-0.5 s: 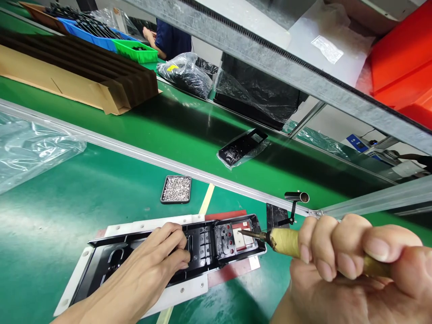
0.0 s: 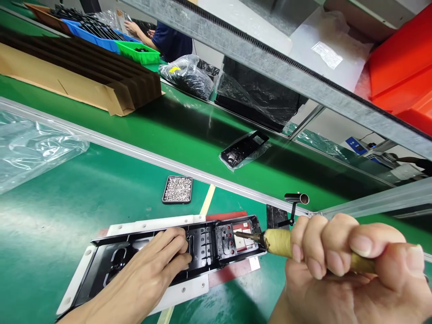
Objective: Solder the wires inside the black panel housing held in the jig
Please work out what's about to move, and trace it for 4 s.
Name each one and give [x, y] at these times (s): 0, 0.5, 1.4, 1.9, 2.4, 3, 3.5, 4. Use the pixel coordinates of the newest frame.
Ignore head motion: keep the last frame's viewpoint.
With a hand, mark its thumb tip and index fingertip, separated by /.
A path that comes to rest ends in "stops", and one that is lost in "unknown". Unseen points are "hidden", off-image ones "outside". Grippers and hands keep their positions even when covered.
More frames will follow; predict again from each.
soldering iron with yellow handle: [282, 243] [218, 260] [150, 268] [153, 268] [171, 271] [145, 276] [167, 266] [173, 265]
left hand: [170, 262]/[190, 267] [185, 282]/[186, 264] [126, 264]/[144, 266] [133, 268]/[148, 264] [170, 198]/[165, 197] [192, 194]/[182, 194] unknown
right hand: [398, 223]/[353, 257] [339, 233]/[280, 273] [194, 222]/[208, 268] [200, 218]/[204, 272] [212, 237]/[200, 266] [179, 213]/[195, 178] [209, 227]/[212, 271] [219, 230]/[212, 272]

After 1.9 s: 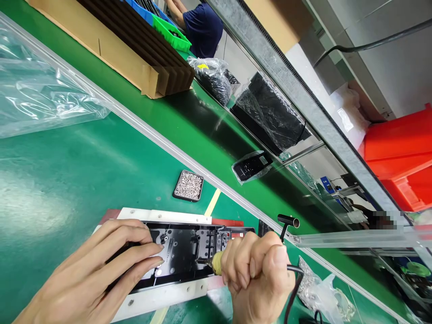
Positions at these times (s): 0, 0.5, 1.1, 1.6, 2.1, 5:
left hand: [143, 258]/[161, 257] [178, 191]/[173, 188] [196, 191]/[186, 189] unknown
right hand: [278, 230]/[256, 274] [264, 245]/[240, 267] [255, 221]/[253, 191] [272, 237]/[252, 274] [266, 240]/[252, 275] unknown

